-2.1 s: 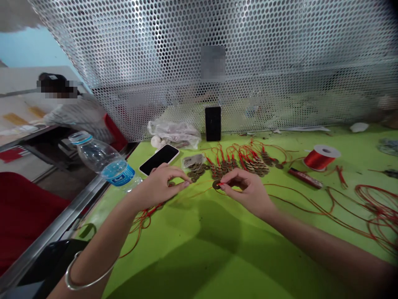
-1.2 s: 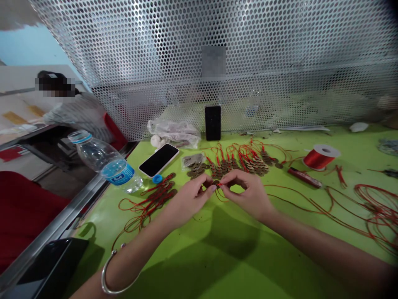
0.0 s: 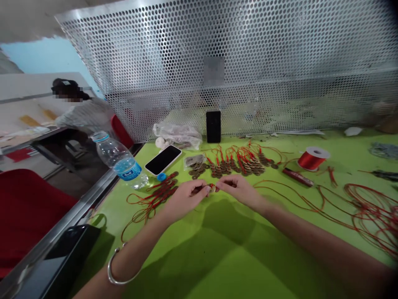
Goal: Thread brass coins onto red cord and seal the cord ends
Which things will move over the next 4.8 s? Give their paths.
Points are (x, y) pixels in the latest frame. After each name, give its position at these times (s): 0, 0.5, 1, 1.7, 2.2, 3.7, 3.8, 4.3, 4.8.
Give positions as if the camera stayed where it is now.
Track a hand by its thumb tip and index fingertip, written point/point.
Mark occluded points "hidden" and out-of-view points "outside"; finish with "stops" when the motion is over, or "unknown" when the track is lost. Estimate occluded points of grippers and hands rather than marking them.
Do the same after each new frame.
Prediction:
red cord with brass coins: (213, 188) (216, 212) (222, 218) (221, 222) (225, 228) (197, 208) (187, 199) (204, 210) (202, 207)
left hand: (211, 188)/(206, 199) (215, 214)/(212, 226) (219, 219)/(217, 231) (218, 221)/(214, 239) (223, 228)/(217, 247) (194, 210)/(190, 217) (182, 199)/(177, 207) (202, 218)/(205, 223) (201, 208)/(199, 217)
right hand: (215, 185)/(216, 192) (220, 214)/(216, 208) (228, 221)/(225, 218) (225, 227)/(223, 226) (227, 231)/(224, 235) (216, 201)/(215, 203) (224, 190)/(223, 195) (205, 206)/(207, 208) (203, 172)/(199, 170)

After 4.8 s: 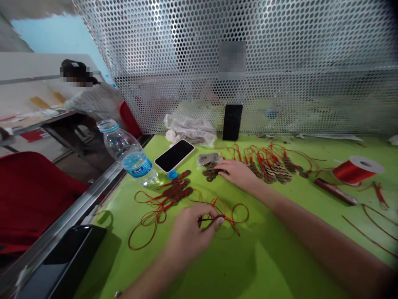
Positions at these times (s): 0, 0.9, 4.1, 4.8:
red cord with brass coins: (223, 217) (221, 217) (248, 229) (224, 221)
brass coin: hidden (216, 175) (234, 227) (232, 223)

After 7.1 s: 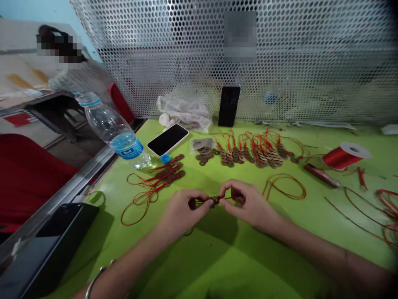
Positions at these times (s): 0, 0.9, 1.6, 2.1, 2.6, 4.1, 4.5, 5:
left hand: (214, 201)/(212, 209) (213, 204)/(215, 211) (207, 209)/(213, 198) (208, 206)/(213, 197) (209, 207)/(213, 198) (214, 201)/(214, 197) (213, 198)/(211, 196) (213, 198)/(209, 197)
right hand: (221, 201)/(220, 198) (223, 202)/(217, 202) (227, 202)/(219, 202) stops

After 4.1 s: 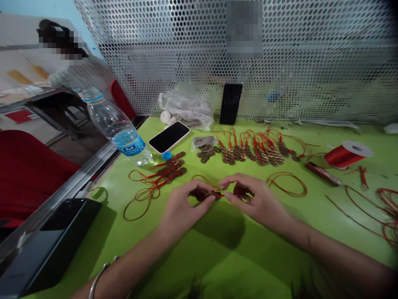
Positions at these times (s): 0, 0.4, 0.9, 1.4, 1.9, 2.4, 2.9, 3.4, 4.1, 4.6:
red cord with brass coins: (216, 194) (218, 194) (217, 194) (219, 196) (225, 196) (224, 199) (224, 197) (232, 181) (246, 168) (239, 190)
brass coin: (216, 195) (214, 192) (212, 192) (213, 194) (211, 192) (213, 194) (214, 195) (212, 193) (206, 186) (210, 192)
left hand: (216, 198)/(215, 194) (215, 195)/(212, 192) (215, 194)/(211, 193) (215, 194)/(211, 193) (214, 193)/(208, 192) (215, 195)/(210, 193) (216, 196)/(211, 194) (213, 195)/(208, 192) (206, 186)/(201, 185) (212, 192)/(206, 190)
right hand: (227, 195)/(220, 189) (230, 197)/(223, 197) (229, 196)/(222, 192) (228, 196)/(223, 196) (234, 188)/(229, 188) (227, 198)/(219, 199) (227, 203)/(222, 203) (253, 168)/(249, 170) (318, 132)/(328, 143) (295, 158)/(290, 154)

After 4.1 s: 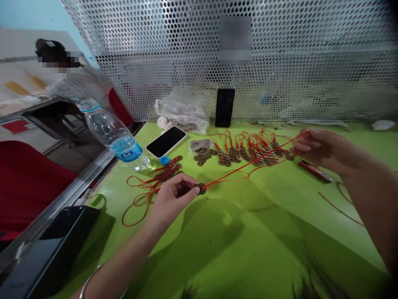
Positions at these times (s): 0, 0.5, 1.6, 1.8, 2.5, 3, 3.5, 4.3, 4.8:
red cord with brass coins: (239, 169) (234, 191) (219, 188) (219, 193) stops
left hand: (202, 189)/(197, 187) (207, 194)/(202, 192) (199, 185)/(194, 185) (202, 190)/(198, 191) (196, 192)/(197, 187) (198, 196)/(202, 190) stops
right hand: (304, 133)/(315, 143) (286, 158)/(281, 154) (244, 187)/(238, 181) (242, 204)/(236, 197) (240, 196)/(235, 196) (241, 195)/(236, 195) (240, 192)/(236, 193) (242, 206)/(236, 195) (239, 196)/(233, 197)

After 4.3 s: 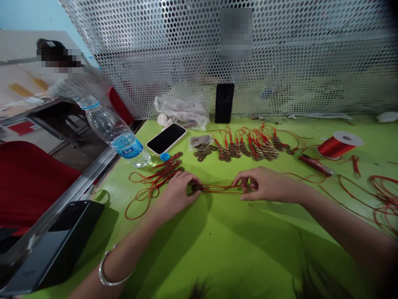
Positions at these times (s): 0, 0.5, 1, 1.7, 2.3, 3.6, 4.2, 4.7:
brass coin: (198, 188) (199, 187) (199, 187) (197, 189) (197, 188) (202, 196) stops
left hand: (200, 191)/(200, 188) (199, 191)/(201, 186) (198, 191)/(199, 189) (205, 192)/(199, 191) (205, 195)/(202, 190) (210, 203)/(207, 197) stops
right hand: (241, 200)/(235, 189) (238, 189)/(232, 191) (235, 185)/(231, 187) (240, 177)/(235, 179) (237, 172)/(238, 181) (245, 177)/(247, 182) (240, 175)/(246, 184) (233, 180)/(236, 190)

